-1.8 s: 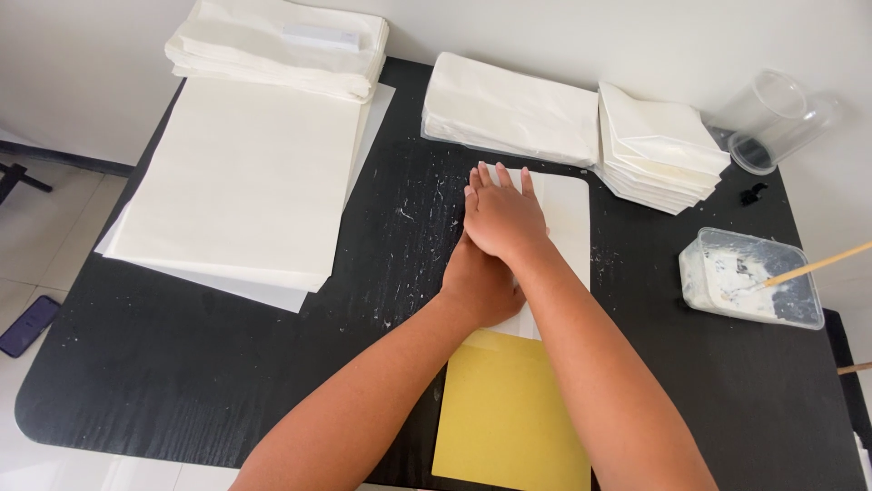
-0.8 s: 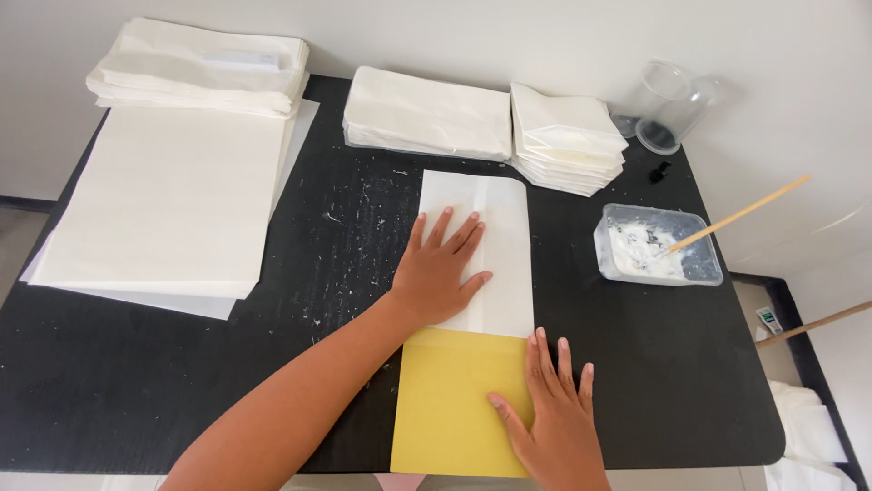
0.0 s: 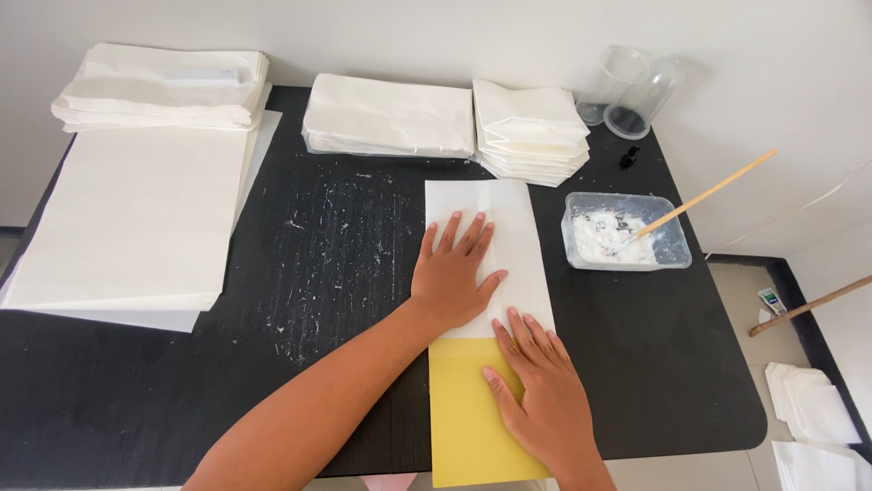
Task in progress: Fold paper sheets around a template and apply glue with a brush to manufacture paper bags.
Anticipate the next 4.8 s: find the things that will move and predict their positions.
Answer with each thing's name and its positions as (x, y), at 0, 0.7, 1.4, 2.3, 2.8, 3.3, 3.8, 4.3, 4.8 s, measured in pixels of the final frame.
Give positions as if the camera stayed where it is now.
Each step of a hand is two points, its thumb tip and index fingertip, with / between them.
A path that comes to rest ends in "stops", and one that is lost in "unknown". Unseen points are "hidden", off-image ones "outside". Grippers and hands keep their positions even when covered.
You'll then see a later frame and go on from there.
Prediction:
folded white paper sheet: (488, 254) (483, 256) (483, 258) (489, 251) (486, 251) (482, 247) (458, 247) (451, 247) (443, 251)
left hand: (502, 270)/(490, 224) (460, 275)/(437, 220) (478, 254)/(455, 201) (472, 284)/(435, 231) (481, 322)/(444, 239) (421, 287)/(459, 247) (457, 291)/(458, 259) (498, 316)/(500, 279) (504, 312)/(501, 273)
right hand: (485, 370)/(492, 322) (487, 369)/(499, 320) (487, 370)/(493, 322) (484, 365)/(493, 318) (484, 365)/(502, 314) (484, 365)/(501, 314) (483, 366)/(502, 316) (508, 316)/(510, 309) (712, 198)/(713, 196)

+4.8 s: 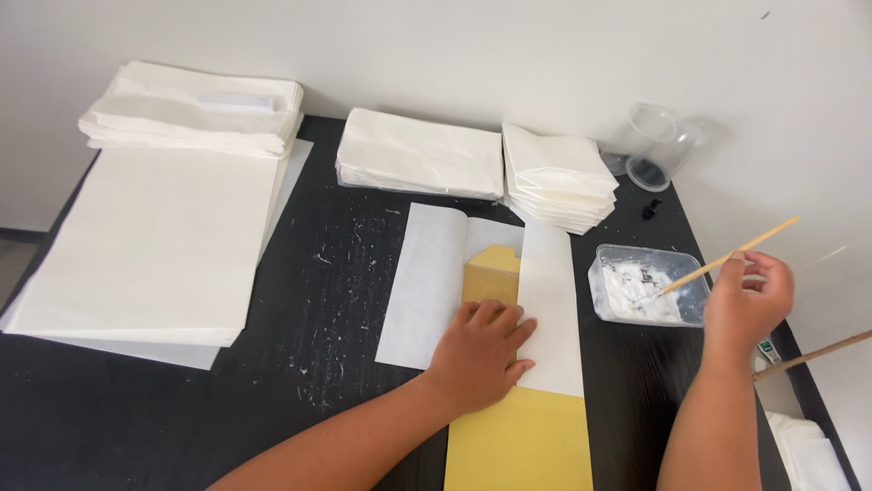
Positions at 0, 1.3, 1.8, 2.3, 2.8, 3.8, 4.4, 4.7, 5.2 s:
long wooden glue brush: (719, 261) (760, 235) (748, 241) (762, 236) (771, 250) (788, 265) (795, 261) (781, 255) (792, 262)
right hand: (741, 259)/(741, 257) (694, 253)/(699, 250) (689, 259)/(682, 240) (695, 251)/(697, 249) (694, 250)/(710, 243) (718, 253)/(725, 260) (721, 255)/(725, 261) (713, 256)/(715, 261) (724, 261)/(721, 264)

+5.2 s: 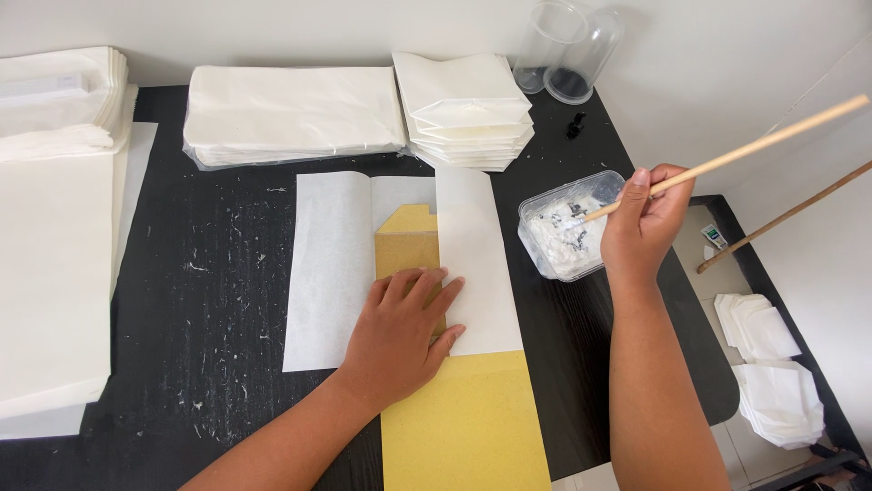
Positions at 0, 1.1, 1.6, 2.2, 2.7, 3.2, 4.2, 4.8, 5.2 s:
long wooden glue brush: (717, 162) (700, 160) (699, 157) (727, 166) (708, 159) (710, 159) (722, 157) (714, 159) (713, 160)
right hand: (649, 173)/(647, 177) (637, 175)/(627, 176) (647, 174)/(634, 174) (663, 176)/(659, 165) (648, 176)/(642, 171) (645, 176)/(641, 174) (651, 172)/(648, 169) (649, 172)/(642, 170) (668, 171)/(657, 167)

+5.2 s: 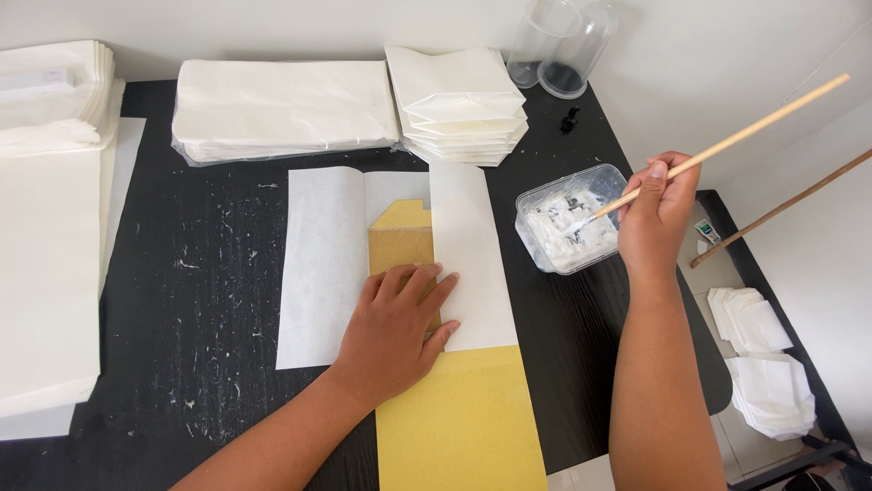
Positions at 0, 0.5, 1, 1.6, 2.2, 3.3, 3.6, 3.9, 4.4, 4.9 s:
folded white paper sheet: (394, 258) (394, 258) (395, 260) (396, 260) (396, 259) (395, 260) (397, 259) (396, 259) (391, 257) (374, 260)
long wooden glue brush: (706, 154) (711, 152) (707, 149) (706, 152) (738, 154) (693, 170) (703, 160) (708, 161) (658, 180) (458, 194)
right hand: (662, 165)/(651, 162) (657, 165)/(646, 161) (649, 168)/(640, 165) (645, 166)/(637, 165) (673, 167)/(665, 162) (665, 170)/(653, 165) (654, 170)/(645, 159) (665, 168)/(656, 157) (625, 170)/(637, 164) (399, 228)/(410, 200)

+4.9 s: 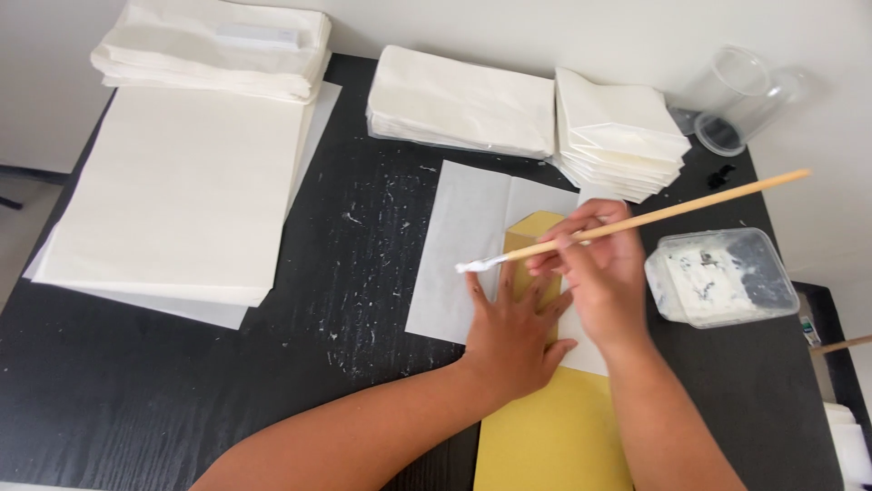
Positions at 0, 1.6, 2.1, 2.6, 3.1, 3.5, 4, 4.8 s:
long wooden glue brush: (634, 221) (565, 274) (552, 270) (551, 271) (559, 259) (556, 215) (521, 197) (554, 210)
left hand: (574, 342)/(566, 298) (512, 300)/(524, 270) (502, 282)/(528, 267) (513, 301)/(538, 271) (546, 333)/(553, 274) (560, 347)/(541, 288) (551, 335)/(565, 285) (553, 340)/(565, 285)
right hand: (562, 237)/(579, 215) (495, 286)/(506, 273) (490, 288)/(502, 278) (488, 288)/(498, 280) (499, 287)/(505, 278) (481, 251)/(491, 254) (452, 237)/(462, 241) (463, 249)/(473, 253)

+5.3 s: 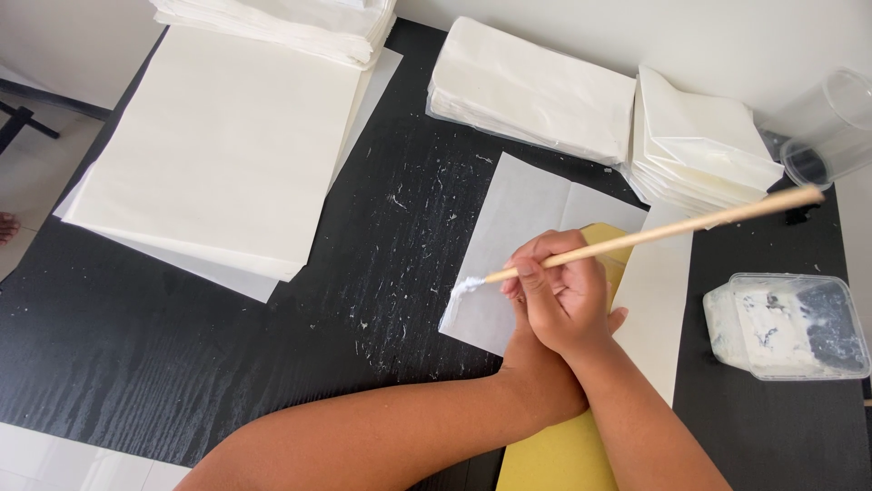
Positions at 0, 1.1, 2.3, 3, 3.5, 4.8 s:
long wooden glue brush: (636, 239) (635, 229) (601, 252) (628, 201) (655, 216) (643, 219)
right hand: (521, 255)/(528, 263) (547, 239)/(552, 234) (509, 287)/(502, 282) (535, 224)/(539, 219) (552, 217)/(559, 209) (552, 229)/(562, 220)

